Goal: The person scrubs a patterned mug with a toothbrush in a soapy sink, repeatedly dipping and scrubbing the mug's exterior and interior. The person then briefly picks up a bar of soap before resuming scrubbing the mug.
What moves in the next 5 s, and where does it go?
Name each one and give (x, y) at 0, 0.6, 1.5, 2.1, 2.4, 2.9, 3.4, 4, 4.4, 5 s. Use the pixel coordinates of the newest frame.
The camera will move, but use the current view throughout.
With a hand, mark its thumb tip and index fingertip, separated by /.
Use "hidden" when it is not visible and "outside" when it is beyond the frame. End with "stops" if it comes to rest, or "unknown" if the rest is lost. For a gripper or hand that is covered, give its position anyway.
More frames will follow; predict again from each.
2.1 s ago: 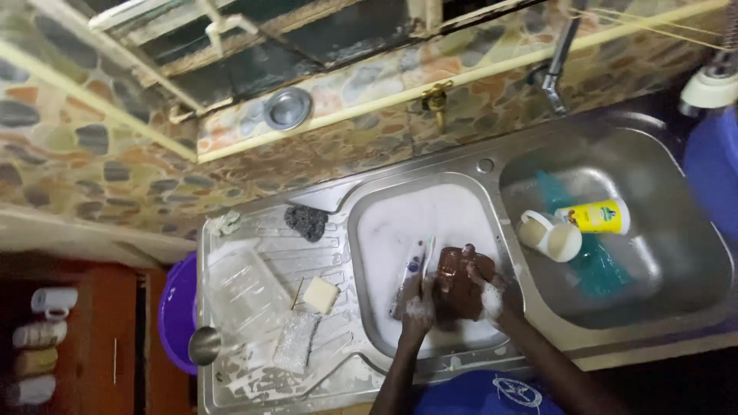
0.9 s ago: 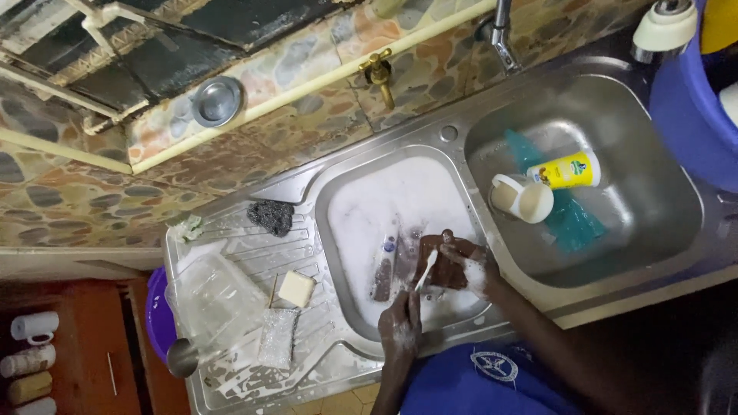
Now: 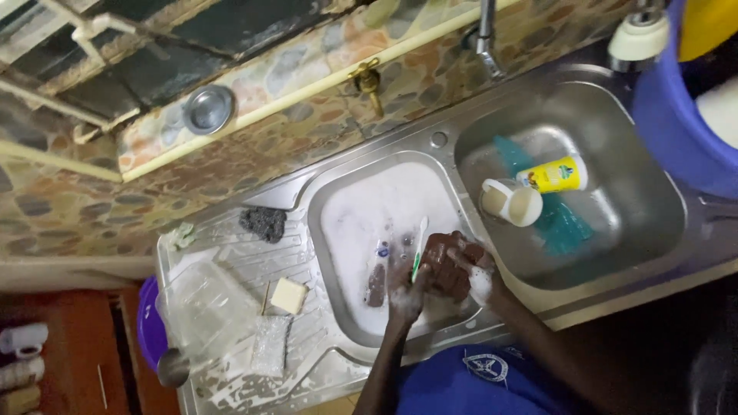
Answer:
brown patterned mold tray: (447, 266) (471, 247) (465, 242) (465, 239) (465, 234) stops
white and green toothbrush: (419, 250) (459, 220) (463, 248) (465, 244) (457, 233) (455, 226) (468, 220) (463, 225) (461, 226) (471, 218)
left hand: (428, 266)/(430, 267) (458, 237)/(456, 236) (453, 262)/(447, 287) (432, 258)/(428, 252) (415, 257)/(430, 242) (422, 247)/(435, 233) (462, 231)/(443, 247) (450, 230)/(435, 252) (447, 236)/(433, 254) (458, 224)/(443, 247)
right hand: (437, 242)/(445, 238) (467, 257)/(487, 230) (473, 259)/(488, 253) (466, 253)/(484, 254) (468, 241)/(485, 246) (466, 241)/(481, 243) (471, 241)/(481, 239) (464, 238)/(482, 238) stops

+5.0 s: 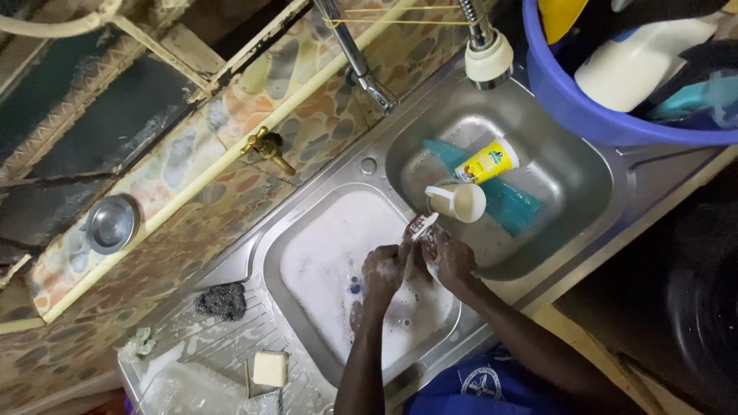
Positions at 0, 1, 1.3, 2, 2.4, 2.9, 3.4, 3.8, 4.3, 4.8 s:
white and green toothbrush: (421, 231) (417, 229) (410, 239) (419, 231) (412, 229) (413, 232) (411, 234) (408, 233) (408, 225) (387, 255)
left hand: (411, 242)/(404, 268) (406, 240)/(400, 268) (397, 246)/(392, 275) (409, 242)/(402, 263) (403, 239)/(398, 258) (404, 240)/(400, 258) (403, 242)/(398, 259) (397, 240)/(391, 257) (398, 231)/(395, 251) (381, 269)/(375, 289)
right hand: (420, 245)/(438, 237) (424, 242)/(439, 235) (423, 242)/(438, 240) (426, 247)/(439, 238) (431, 248)/(443, 239) (424, 240)/(438, 236) (429, 242)/(439, 237) (420, 238)/(435, 231) (419, 240)/(436, 230) (442, 260)/(447, 227)

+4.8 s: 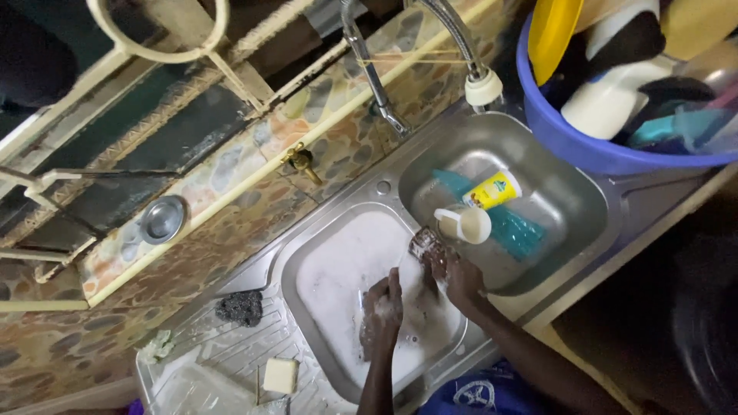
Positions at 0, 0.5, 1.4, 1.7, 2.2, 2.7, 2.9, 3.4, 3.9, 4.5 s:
white and green toothbrush: (401, 263) (399, 296) (426, 258) (419, 259) (418, 256) (425, 252) (419, 264) (419, 266) (418, 267) (421, 256)
left hand: (395, 276)/(389, 293) (382, 309)/(385, 300) (417, 272)/(419, 290) (407, 283)/(406, 279) (411, 264)/(402, 287) (420, 264)/(412, 284) (409, 276)/(398, 299) (409, 275)/(400, 303) (408, 276)/(401, 304) (413, 266)/(408, 293)
right hand: (452, 282)/(458, 250) (430, 267)/(453, 233) (425, 255)/(442, 231) (426, 263)/(439, 249) (425, 260)/(438, 251) (427, 265)/(438, 254) (438, 268)/(437, 243) (431, 267)/(438, 241) (441, 268)/(441, 237) (444, 274)/(444, 248)

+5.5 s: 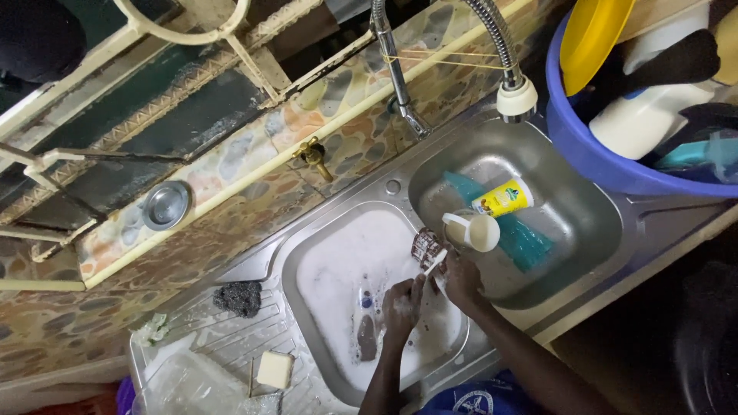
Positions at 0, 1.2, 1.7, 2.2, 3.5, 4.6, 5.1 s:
white and green toothbrush: (432, 266) (432, 259) (429, 271) (430, 274) (429, 242) (418, 259) (433, 261)
left hand: (423, 275)/(418, 303) (420, 267)/(416, 295) (418, 275)/(415, 303) (420, 280)/(426, 306) (421, 256)/(419, 278) (430, 266)/(431, 264) (458, 276)/(450, 278)
right hand: (437, 266)/(447, 249) (435, 263)/(445, 258) (441, 263)/(447, 250) (446, 265)/(450, 250) (438, 264)/(447, 243) (448, 259)/(455, 245) (449, 255)/(456, 240)

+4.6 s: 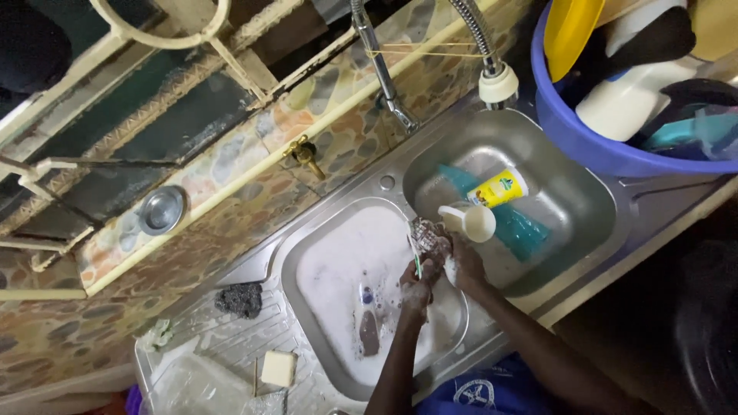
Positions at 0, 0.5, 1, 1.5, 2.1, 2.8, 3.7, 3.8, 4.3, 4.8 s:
brown patterned mold tray: (431, 242) (434, 251) (433, 254) (437, 257) (430, 254) stops
white and green toothbrush: (415, 254) (430, 254) (428, 255) (406, 267) (435, 273) (430, 271) (428, 265) (430, 259) stops
left hand: (428, 259)/(429, 258) (455, 268)/(448, 270) (439, 267)/(441, 274) (413, 282)/(418, 286) (425, 287)/(417, 314) (418, 282)/(411, 310) (416, 279)/(412, 305) (420, 274)/(418, 298) (428, 272)/(424, 299) (425, 269)/(423, 295)
right hand: (445, 251)/(452, 237) (446, 248)/(453, 233) (442, 269)/(443, 242) (440, 244)/(454, 250) (445, 272)/(445, 246) (444, 269)/(450, 265) (456, 273)/(460, 267) (452, 275)/(456, 268) stops

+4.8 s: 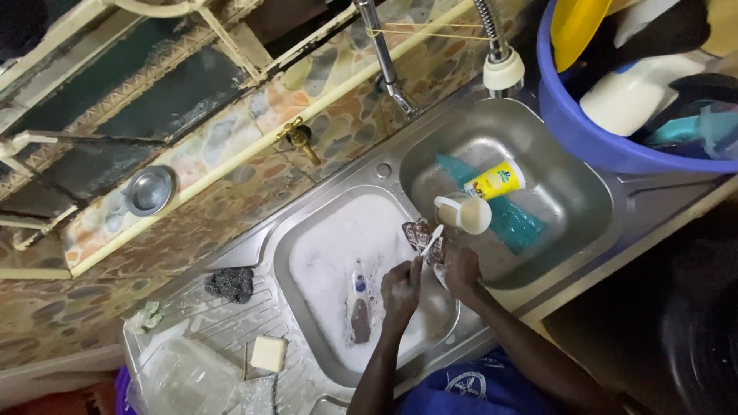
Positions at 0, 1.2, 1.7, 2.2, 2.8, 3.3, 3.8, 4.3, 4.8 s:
brown patterned mold tray: (424, 241) (425, 238) (424, 242) (422, 238) (434, 239) (462, 265) (450, 271) (439, 275) (453, 267)
white and green toothbrush: (429, 244) (429, 228) (379, 266) (421, 252) (395, 247) (419, 242) (423, 245) (399, 265) (396, 282)
left hand: (420, 257)/(417, 283) (419, 244)/(422, 267) (389, 273)/(390, 278) (409, 274)/(416, 257) (404, 255)/(406, 257) (429, 258)/(427, 261) (428, 260)/(425, 262) (405, 289)/(403, 284) (405, 300)/(401, 312)
right hand: (447, 264)/(449, 255) (444, 261)/(449, 255) (449, 262)/(452, 255) (443, 253)/(447, 257) (459, 239)/(455, 254) (490, 266)/(502, 239) (466, 276)/(472, 240) (464, 295)/(462, 272) (455, 276)/(464, 256)

